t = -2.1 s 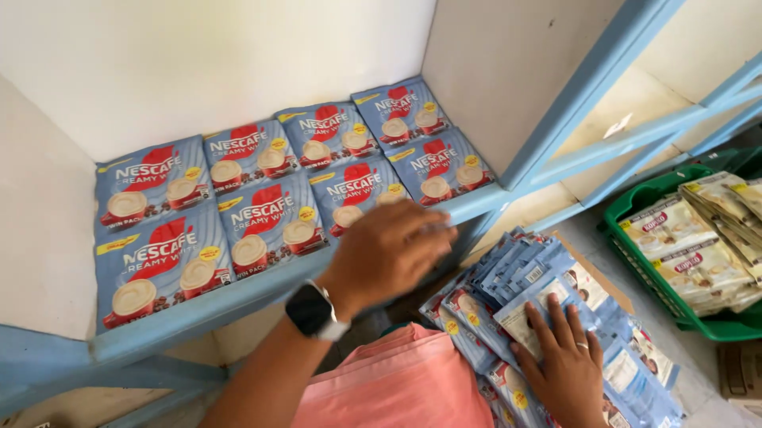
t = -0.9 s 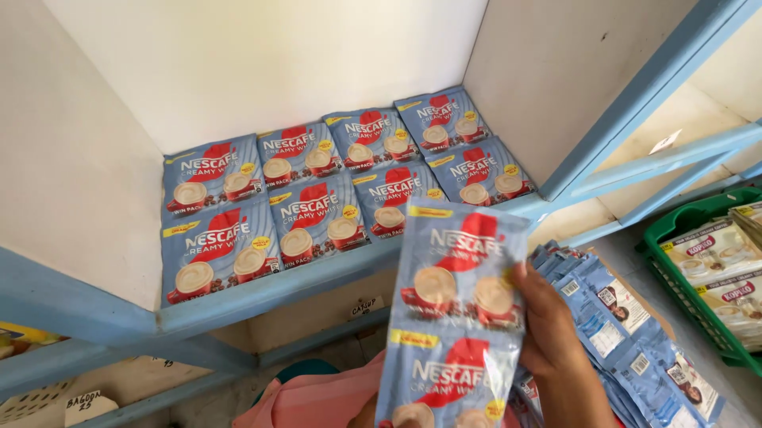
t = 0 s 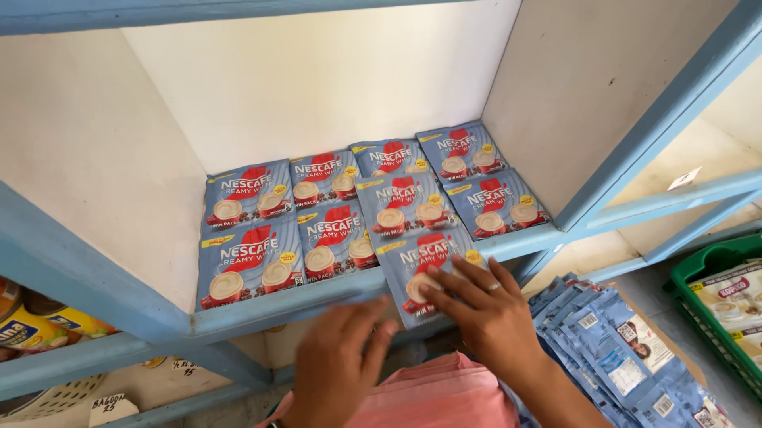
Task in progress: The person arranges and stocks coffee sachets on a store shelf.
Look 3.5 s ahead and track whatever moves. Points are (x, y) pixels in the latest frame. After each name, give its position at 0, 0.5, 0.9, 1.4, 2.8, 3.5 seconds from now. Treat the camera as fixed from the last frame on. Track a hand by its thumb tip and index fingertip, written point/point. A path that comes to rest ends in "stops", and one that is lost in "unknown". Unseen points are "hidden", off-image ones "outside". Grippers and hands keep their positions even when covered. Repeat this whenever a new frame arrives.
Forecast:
blue Nescafe sachet strip: (419, 238) (403, 202) (403, 193) stops
left hand: (392, 327)/(384, 304) (369, 287)/(348, 257) (369, 287)/(348, 257) (365, 284)/(349, 256) (402, 181)/(385, 152) (404, 182)/(391, 152)
right hand: (457, 314)/(425, 284) (408, 288)/(406, 242) (408, 278)/(407, 232) (404, 264)/(406, 232) (427, 210)/(407, 199) (405, 226)/(411, 197)

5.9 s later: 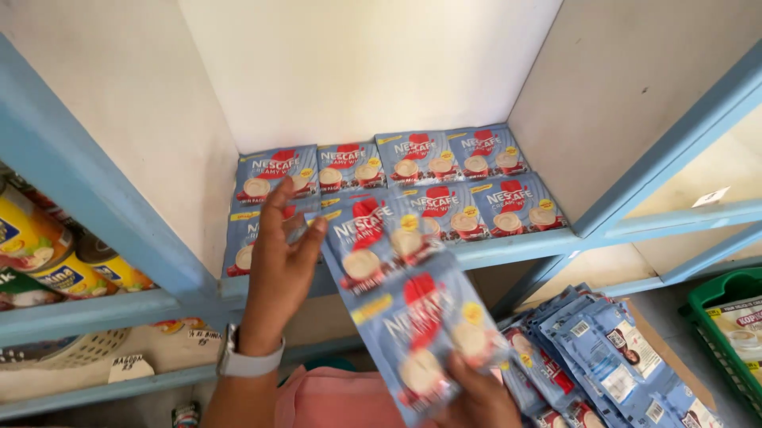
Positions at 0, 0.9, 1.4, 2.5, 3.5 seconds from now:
blue Nescafe sachet strip: (399, 283) (357, 216) (352, 198) (351, 199) (351, 191)
left hand: (321, 222)/(292, 184) (333, 297)/(353, 272) (355, 312)/(336, 266) (362, 290)/(340, 247) (360, 286)/(340, 247)
right hand: (453, 402)/(427, 369) (382, 315)/(375, 274) (348, 322)/(363, 258) (309, 193)/(322, 160) (522, 272)/(538, 216)

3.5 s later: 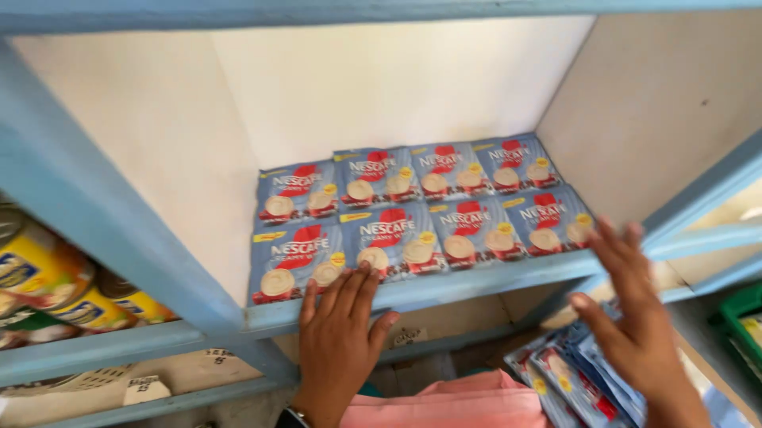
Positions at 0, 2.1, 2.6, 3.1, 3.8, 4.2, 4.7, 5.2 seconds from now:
blue Nescafe sachet strip: hidden (539, 353) (415, 316) (319, 288) (287, 262) (287, 247) (292, 230) (290, 222)
left hand: (396, 313)/(373, 271) (405, 420)/(412, 401) (237, 367)/(297, 336) unknown
right hand: (572, 298)/(589, 238) (705, 405)/(643, 331) unknown

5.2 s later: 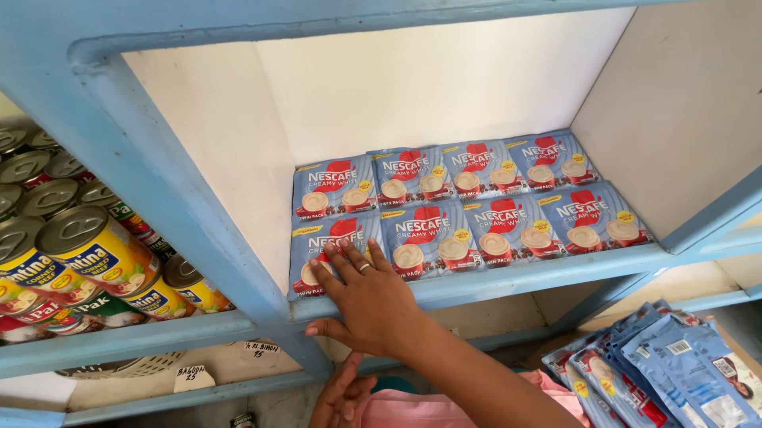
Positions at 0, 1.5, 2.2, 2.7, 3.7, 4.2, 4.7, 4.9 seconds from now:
blue Nescafe sachet strip: (708, 383) (708, 383) (708, 383) (708, 383) outside (615, 416) (624, 398) (589, 364)
left hand: (348, 392)/(351, 358) (419, 313)/(380, 277) (419, 315)/(377, 280) (417, 314)/(383, 281) (407, 311)/(382, 279) (435, 343)/(416, 308) (465, 333)/(465, 309) (488, 279)/(489, 272)
right hand: (307, 331)/(317, 261) (442, 298)/(455, 248) (441, 302)/(456, 249) (498, 399)/(495, 335) outside/(713, 419) (683, 407)/(626, 374) (659, 378)/(622, 350) (649, 370)/(615, 345)

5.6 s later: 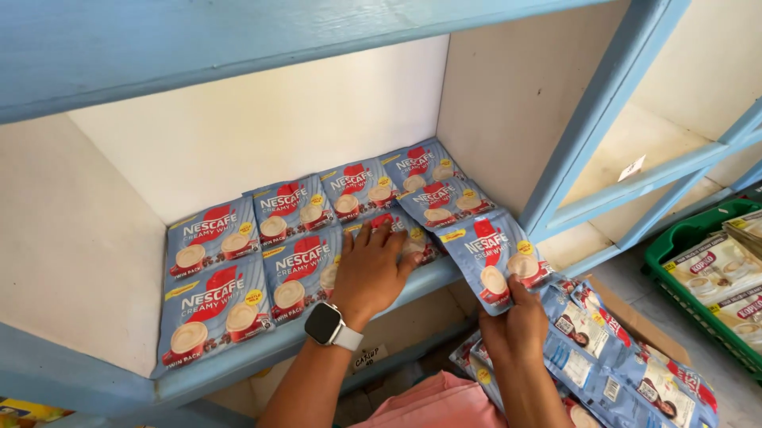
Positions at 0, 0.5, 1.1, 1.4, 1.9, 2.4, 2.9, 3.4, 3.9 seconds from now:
blue Nescafe sachet strip: (468, 222) (471, 240) (454, 216) (450, 207) (441, 195) (432, 189) (442, 189) (436, 185) (435, 183)
left hand: (416, 257)/(402, 230) (431, 267)/(415, 234) (429, 263)/(414, 238) (430, 262)/(414, 240) (431, 261)/(414, 245) (430, 263)/(416, 246) (430, 265)/(413, 249) (431, 266)/(416, 248) (432, 263)/(423, 236)
right hand: (516, 275)/(514, 261) (513, 333)/(561, 299) (498, 284)/(525, 253) (502, 293)/(530, 263) (448, 267)/(446, 238) (439, 248)/(435, 220) (404, 207)/(406, 182) (434, 213)/(438, 180) (514, 280)/(506, 238)

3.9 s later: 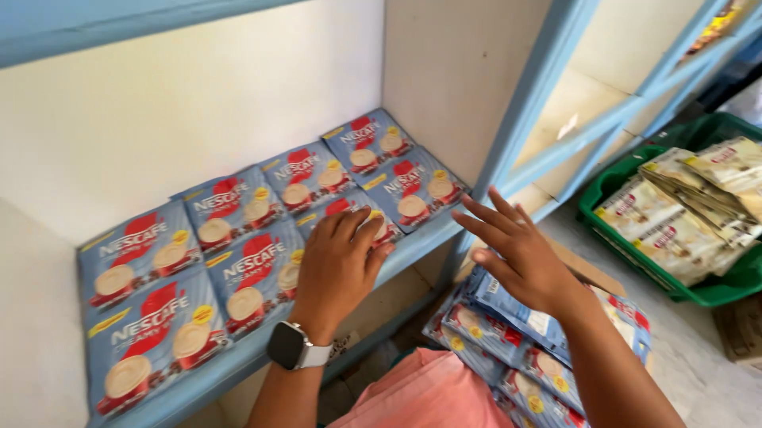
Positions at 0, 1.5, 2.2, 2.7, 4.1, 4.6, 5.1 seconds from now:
blue Nescafe sachet strip: hidden (522, 327) (548, 387) (471, 236) (353, 209) (322, 208) (320, 200)
left hand: (391, 247)/(379, 221) (468, 352)/(477, 326) (460, 393)/(481, 362) (321, 334)/(399, 284) (387, 314)/(388, 288) (400, 315)/(367, 284) (406, 313)/(367, 279)
right hand: (473, 252)/(461, 211) (638, 311)/(578, 292) (650, 373)/(641, 353) (535, 310)/(529, 291) (433, 278)/(452, 265) (371, 288)/(355, 243) (364, 281)/(353, 235)

